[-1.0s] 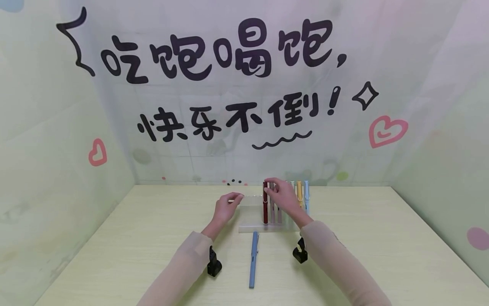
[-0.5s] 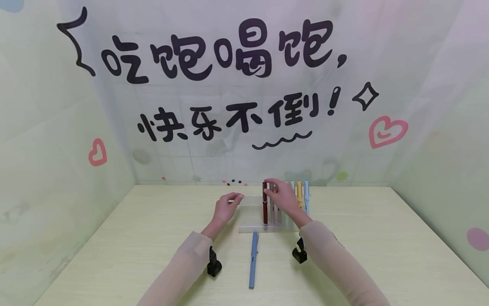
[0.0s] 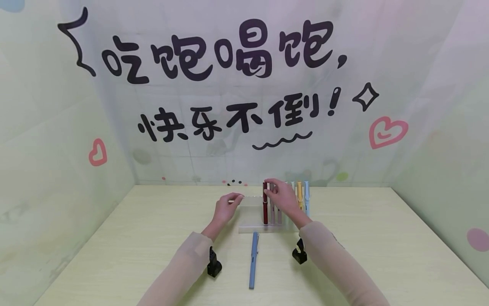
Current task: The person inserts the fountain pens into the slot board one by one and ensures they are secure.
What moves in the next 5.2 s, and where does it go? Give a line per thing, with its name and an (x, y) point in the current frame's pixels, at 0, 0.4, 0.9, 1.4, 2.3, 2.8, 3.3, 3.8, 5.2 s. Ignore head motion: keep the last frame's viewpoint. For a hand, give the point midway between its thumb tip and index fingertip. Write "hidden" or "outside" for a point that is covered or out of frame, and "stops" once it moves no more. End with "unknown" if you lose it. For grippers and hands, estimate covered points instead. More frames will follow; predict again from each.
blue fountain pen: (254, 260) (254, 260) (254, 260) (254, 260) (253, 261) (251, 261) (249, 253) (257, 241) (265, 218)
right hand: (257, 185) (257, 188) (256, 210) (254, 232) (253, 239) (257, 243) (262, 239) (263, 223) (256, 192)

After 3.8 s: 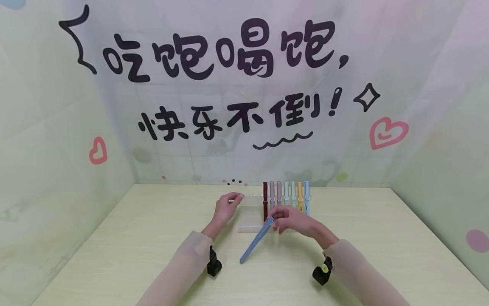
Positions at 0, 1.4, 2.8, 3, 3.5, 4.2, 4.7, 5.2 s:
blue fountain pen: (257, 241) (266, 218) (259, 201) (259, 202) (259, 202) (258, 203) (257, 202) hidden
right hand: (263, 223) (257, 192) (254, 181) (253, 183) stops

